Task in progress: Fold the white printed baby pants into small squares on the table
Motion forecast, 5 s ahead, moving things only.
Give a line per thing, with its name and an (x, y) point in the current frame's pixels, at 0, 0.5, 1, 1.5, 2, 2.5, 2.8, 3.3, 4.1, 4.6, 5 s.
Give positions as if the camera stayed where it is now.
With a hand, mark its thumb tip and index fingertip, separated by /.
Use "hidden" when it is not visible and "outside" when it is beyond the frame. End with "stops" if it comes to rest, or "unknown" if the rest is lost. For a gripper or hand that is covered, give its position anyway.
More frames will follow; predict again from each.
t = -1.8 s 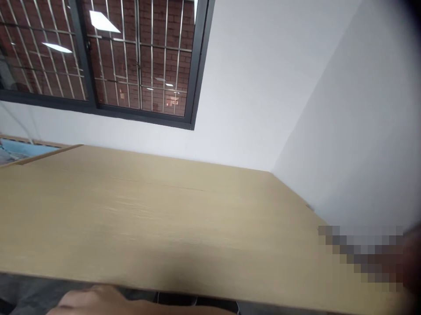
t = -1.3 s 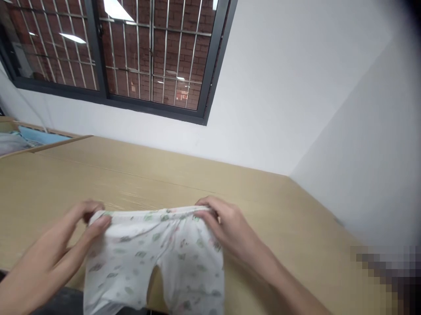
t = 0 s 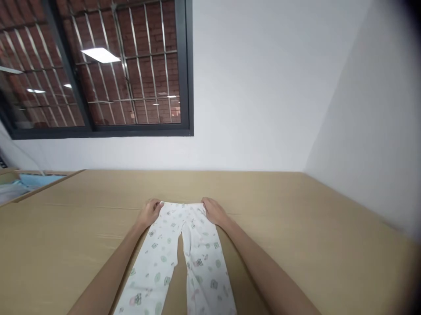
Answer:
white printed baby pants: (178, 249) (177, 249) (175, 252) (175, 254) stops

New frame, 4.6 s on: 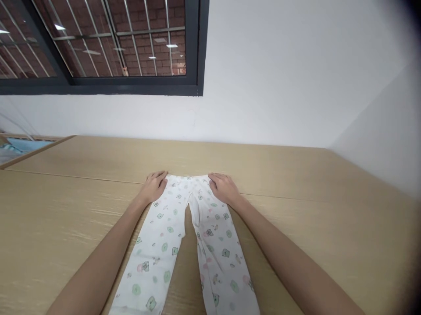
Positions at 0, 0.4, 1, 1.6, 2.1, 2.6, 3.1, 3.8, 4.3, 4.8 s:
left hand: (166, 179)/(169, 172) (164, 180)/(170, 172) (164, 179)/(164, 178) (163, 177)/(164, 180) (163, 177)/(164, 179) (163, 177)/(164, 179) (163, 178)/(163, 180) (163, 178)/(169, 176) (163, 176)/(165, 178) (165, 177)/(167, 176)

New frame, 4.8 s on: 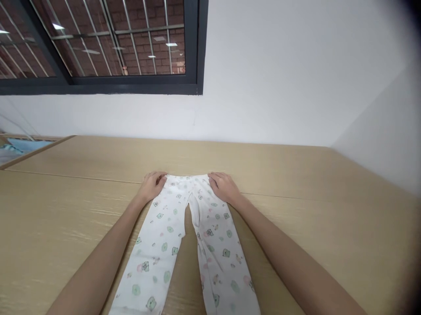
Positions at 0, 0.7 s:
white printed baby pants: (182, 231) (194, 231)
left hand: (165, 177)/(167, 175) outside/(246, 312)

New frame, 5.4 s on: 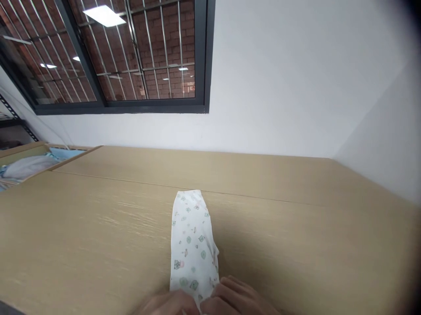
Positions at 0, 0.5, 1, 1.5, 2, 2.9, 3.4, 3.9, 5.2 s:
white printed baby pants: hidden (194, 243) (194, 227) (193, 222) (193, 232) (192, 221) (193, 206) stops

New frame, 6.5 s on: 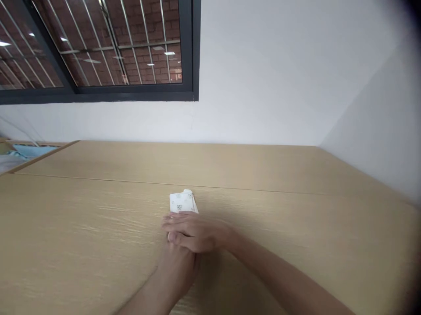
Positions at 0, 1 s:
left hand: (195, 245)/(199, 225) (174, 209)/(170, 217)
right hand: (172, 236)/(159, 238) (191, 200)/(188, 188)

